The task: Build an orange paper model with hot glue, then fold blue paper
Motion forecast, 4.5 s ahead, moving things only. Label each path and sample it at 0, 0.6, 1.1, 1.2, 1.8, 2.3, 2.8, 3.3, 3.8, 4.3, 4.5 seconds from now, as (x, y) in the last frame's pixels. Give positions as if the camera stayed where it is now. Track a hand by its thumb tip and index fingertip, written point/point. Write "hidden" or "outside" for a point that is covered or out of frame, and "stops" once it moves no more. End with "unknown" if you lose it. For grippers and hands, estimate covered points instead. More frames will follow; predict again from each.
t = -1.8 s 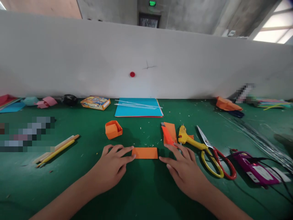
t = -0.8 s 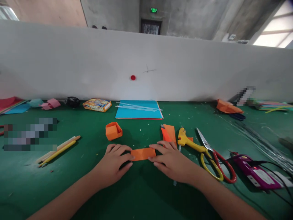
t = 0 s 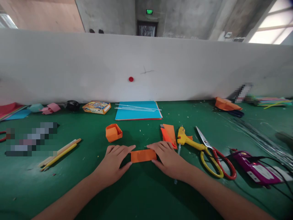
folded orange paper strip: (143, 156) (141, 157) (143, 159) (143, 159) (142, 160) (143, 159) (143, 159) (147, 161) (146, 161) (148, 162) (147, 160)
left hand: (129, 161)/(135, 148) (128, 162)/(132, 161) (129, 167)/(134, 167) (130, 168)/(134, 167) (130, 169)/(133, 167) (75, 146)/(73, 145) (78, 152)/(81, 144) (143, 170)/(145, 154) (141, 161)/(140, 160) (129, 152)/(132, 141) (119, 142)/(117, 130)
right hand: (154, 159)/(147, 148) (154, 159)/(144, 150) (155, 161)/(148, 159) (154, 161)/(148, 159) (155, 163)/(153, 163) (154, 164)/(154, 164) (154, 162)/(154, 163) (156, 160)/(152, 152) (154, 161)/(149, 150) (158, 159)/(152, 155) (157, 159)/(153, 158)

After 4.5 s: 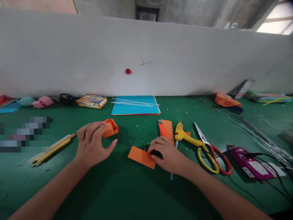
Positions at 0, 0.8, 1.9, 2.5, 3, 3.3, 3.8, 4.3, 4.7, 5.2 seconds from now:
folded orange paper strip: (142, 158) (152, 182) stops
boxy orange paper model: (110, 128) (110, 128) (110, 129) (110, 129) (116, 133) (134, 144) (140, 155) (142, 158) (142, 159) (142, 160)
yellow hot glue gun: (182, 133) (182, 133) (186, 123) (137, 182) (174, 148) (178, 132) (171, 143) (169, 145) (167, 146) (166, 148)
left hand: (114, 139)/(111, 127) (109, 134)/(109, 124) (110, 132)/(109, 122) (110, 132)/(109, 122) (117, 137)/(116, 125) (134, 145)/(134, 133) (142, 155)/(141, 142) (143, 160)/(142, 147) (144, 164)/(142, 149) (145, 168)/(143, 150)
right hand: (153, 156)/(149, 155) (151, 159)/(145, 157) (187, 134)/(192, 134) (148, 194)/(154, 181) (186, 164)/(175, 162) (186, 146)/(176, 151) (177, 155)/(168, 153) (172, 155)/(164, 155) (171, 155)/(165, 158) (171, 156)/(164, 158)

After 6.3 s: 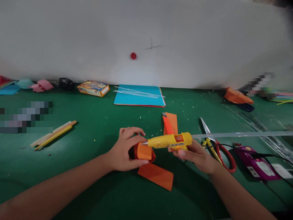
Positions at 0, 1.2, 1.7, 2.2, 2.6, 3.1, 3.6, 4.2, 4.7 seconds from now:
yellow hot glue gun: (172, 141) (173, 140) (174, 140) (175, 140) (176, 140) (178, 139) (179, 140) (180, 138) (183, 144)
right hand: (177, 150)/(169, 150) (179, 149)/(171, 151) (180, 149)/(172, 152) (181, 149)/(174, 150) (182, 149)/(176, 151) (183, 148)/(173, 148) (183, 149)/(175, 148) (184, 147)/(178, 149) (184, 156)/(178, 149)

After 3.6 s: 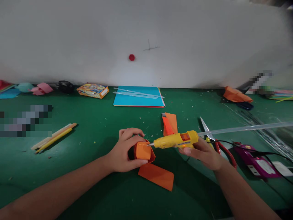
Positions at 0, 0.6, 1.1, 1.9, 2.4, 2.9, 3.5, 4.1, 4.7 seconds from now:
yellow hot glue gun: (179, 141) (179, 138) (182, 144) (182, 150) (175, 155) stops
right hand: (183, 149)/(175, 148) (183, 147)/(178, 150) (184, 156)/(178, 149) (172, 164)/(171, 158) (165, 163)/(169, 164) (163, 165)/(172, 166) stops

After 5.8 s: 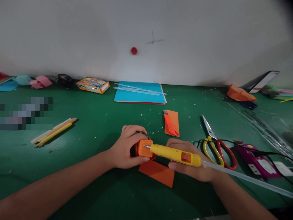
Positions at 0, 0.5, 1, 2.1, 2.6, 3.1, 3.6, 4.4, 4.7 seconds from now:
right hand: (168, 165)/(176, 164) (167, 164)/(178, 164) (168, 165)/(178, 164) (169, 164)/(180, 164) (169, 164)/(180, 164) (170, 164)/(181, 163) stops

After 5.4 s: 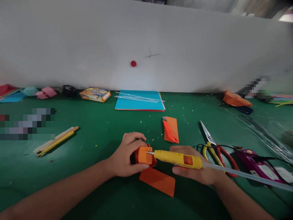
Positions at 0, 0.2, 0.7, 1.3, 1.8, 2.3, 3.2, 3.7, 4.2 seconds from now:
yellow hot glue gun: (180, 159) (181, 158) (182, 159) (182, 158) (185, 162) (180, 163) (178, 164) stops
right hand: (172, 172)/(183, 170) (174, 169)/(182, 169) (173, 170)/(183, 170) (174, 169)/(183, 169) (177, 174)/(181, 171) (171, 173)/(174, 172) stops

